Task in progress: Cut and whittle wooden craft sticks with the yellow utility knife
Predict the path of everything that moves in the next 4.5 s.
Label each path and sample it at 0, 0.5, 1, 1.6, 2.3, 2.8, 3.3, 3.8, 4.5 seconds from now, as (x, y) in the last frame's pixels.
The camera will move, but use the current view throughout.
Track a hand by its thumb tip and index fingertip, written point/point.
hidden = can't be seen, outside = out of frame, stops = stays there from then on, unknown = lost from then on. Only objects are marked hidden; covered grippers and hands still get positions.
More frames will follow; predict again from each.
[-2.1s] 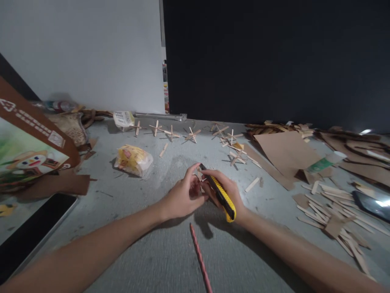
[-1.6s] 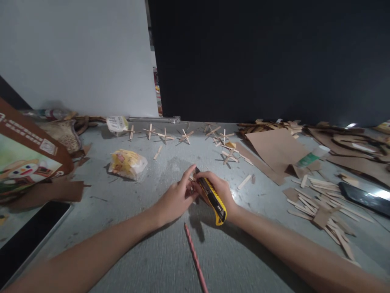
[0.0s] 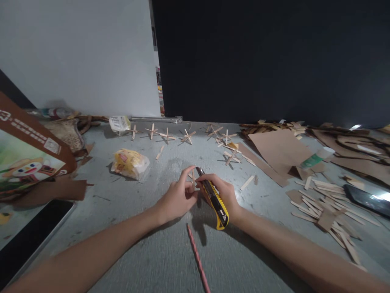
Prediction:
yellow utility knife: (213, 199) (212, 203) (210, 204) (209, 201) (224, 200) (227, 201) (226, 206) (221, 209) (219, 204)
small wooden craft stick: (194, 177) (194, 182) (195, 186) (195, 180) (190, 176) (192, 178) (193, 178) (191, 176) (189, 175)

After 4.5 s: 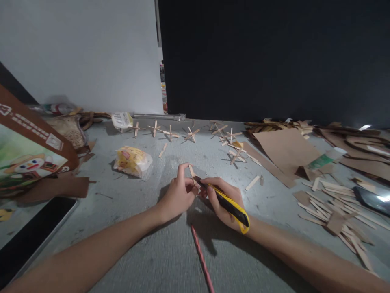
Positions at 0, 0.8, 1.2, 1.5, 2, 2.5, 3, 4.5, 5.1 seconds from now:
yellow utility knife: (225, 204) (224, 206) (227, 202) (235, 192) (218, 208) (217, 212) (217, 212) (233, 194) (241, 205)
small wooden craft stick: (193, 173) (190, 171) (192, 172) (193, 173) (200, 181) (200, 182) (201, 182) hidden (192, 178)
small wooden craft stick: hidden hidden (198, 192) (200, 181) (206, 187) hidden hidden (204, 217) (204, 217)
left hand: (196, 188)/(193, 168) (198, 182)/(192, 164) (198, 184)/(194, 163) (201, 183)/(194, 163) (202, 196)/(204, 171) stops
right hand: (207, 186)/(201, 184) (208, 189)/(200, 186) (209, 186)/(203, 183) (216, 180)/(207, 180) (206, 187)/(203, 187) (206, 189)/(202, 192) (206, 189)/(203, 193) (223, 183)/(217, 181) (227, 195)/(216, 189)

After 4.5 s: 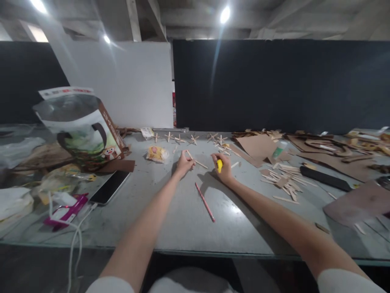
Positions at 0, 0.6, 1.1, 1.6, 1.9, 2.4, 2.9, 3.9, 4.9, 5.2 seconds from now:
yellow utility knife: (219, 164) (223, 168) (218, 167) (215, 171) (212, 175) (212, 176) stops
right hand: (212, 157)/(211, 160) (214, 161)/(210, 164) (211, 164)/(210, 158) (208, 169)/(208, 165) (206, 174)/(203, 168) (205, 177)/(202, 170) (203, 178)/(199, 171) stops

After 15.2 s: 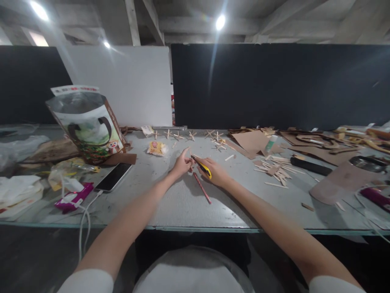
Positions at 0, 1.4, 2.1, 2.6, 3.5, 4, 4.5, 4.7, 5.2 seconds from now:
yellow utility knife: (203, 167) (206, 169) (208, 170) (208, 170) (208, 158) (213, 154) stops
small wooden craft stick: (190, 155) (189, 154) (186, 158) (184, 159) (193, 157) (204, 151) stops
left hand: (195, 163)/(191, 147) (192, 161)/(189, 147) (189, 156)/(188, 150) (185, 157)/(185, 149) (197, 159)/(197, 147) (206, 155)/(207, 143) (206, 156)/(209, 145) stops
right hand: (197, 168)/(191, 159) (200, 169)/(194, 162) (201, 168)/(196, 164) (201, 169)/(197, 165) (209, 155)/(204, 155) (208, 149)/(206, 150) (208, 151)/(206, 151) (209, 151)/(207, 151) (211, 153)/(208, 153)

